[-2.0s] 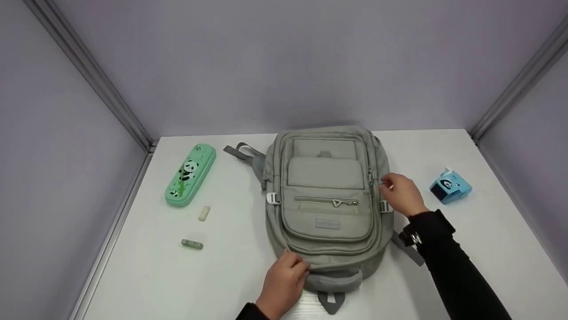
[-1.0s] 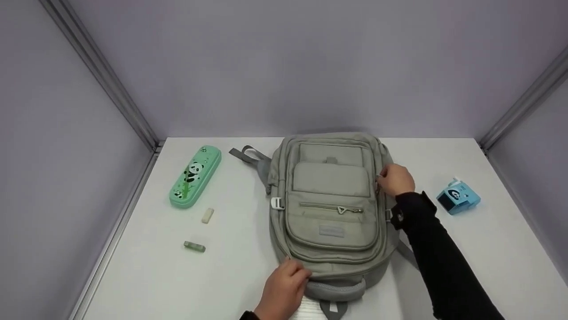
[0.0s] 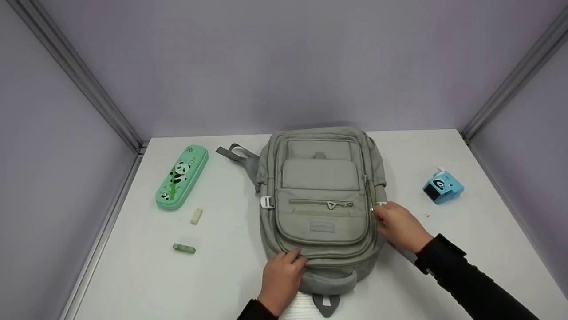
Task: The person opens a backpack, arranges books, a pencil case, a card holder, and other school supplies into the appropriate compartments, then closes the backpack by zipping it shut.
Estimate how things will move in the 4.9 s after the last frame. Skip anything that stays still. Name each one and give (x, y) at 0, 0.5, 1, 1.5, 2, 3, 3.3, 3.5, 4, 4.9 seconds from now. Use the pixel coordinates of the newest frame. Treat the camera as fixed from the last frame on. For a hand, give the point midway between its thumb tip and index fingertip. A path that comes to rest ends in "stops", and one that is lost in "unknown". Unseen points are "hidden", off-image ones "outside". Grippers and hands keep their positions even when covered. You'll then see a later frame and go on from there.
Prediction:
left hand: (306, 260) (305, 260) (305, 262) (313, 269) (353, 259) (361, 249) (363, 245) (364, 245) (360, 248) (274, 259)
right hand: (379, 221) (376, 252) (366, 252) (369, 240) (372, 219) (372, 212) (374, 214) (373, 215) (373, 216) (381, 210)

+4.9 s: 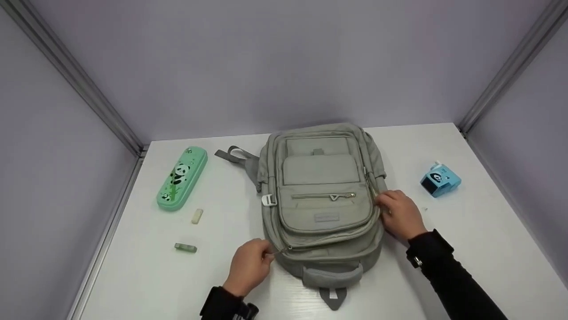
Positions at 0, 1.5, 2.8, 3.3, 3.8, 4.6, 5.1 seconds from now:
green panda pencil case: (182, 178) (182, 178) (182, 178) (182, 178) (179, 176) (180, 181) (198, 182)
left hand: (273, 255) (268, 203) (215, 175) (170, 203) (181, 198) (178, 201) (185, 212)
right hand: (378, 204) (321, 240) (334, 244) (351, 243) (354, 244) (360, 227) (365, 193)

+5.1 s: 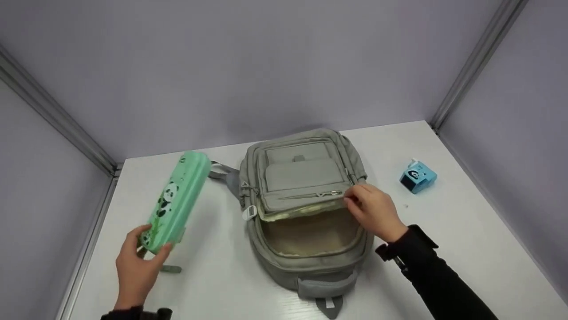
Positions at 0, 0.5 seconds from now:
green panda pencil case: (177, 201) (283, 253)
left hand: (165, 232) (255, 271)
right hand: (346, 198) (347, 175)

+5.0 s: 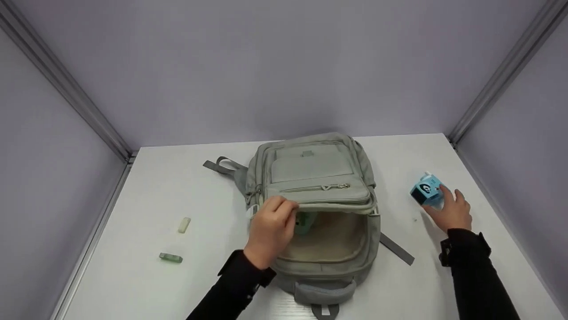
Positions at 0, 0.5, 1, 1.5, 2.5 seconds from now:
blue pencil sharpener: (429, 191) (427, 195) (412, 213) (368, 236) hidden

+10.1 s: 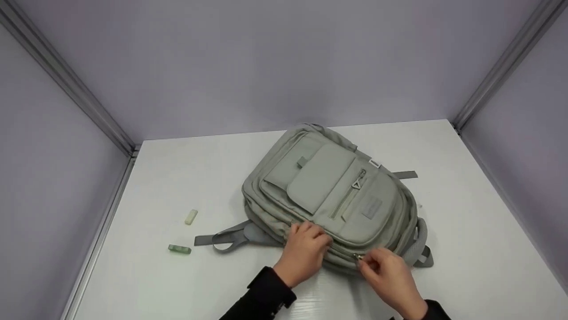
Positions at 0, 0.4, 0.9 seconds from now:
left hand: (329, 240) (340, 246) (347, 248)

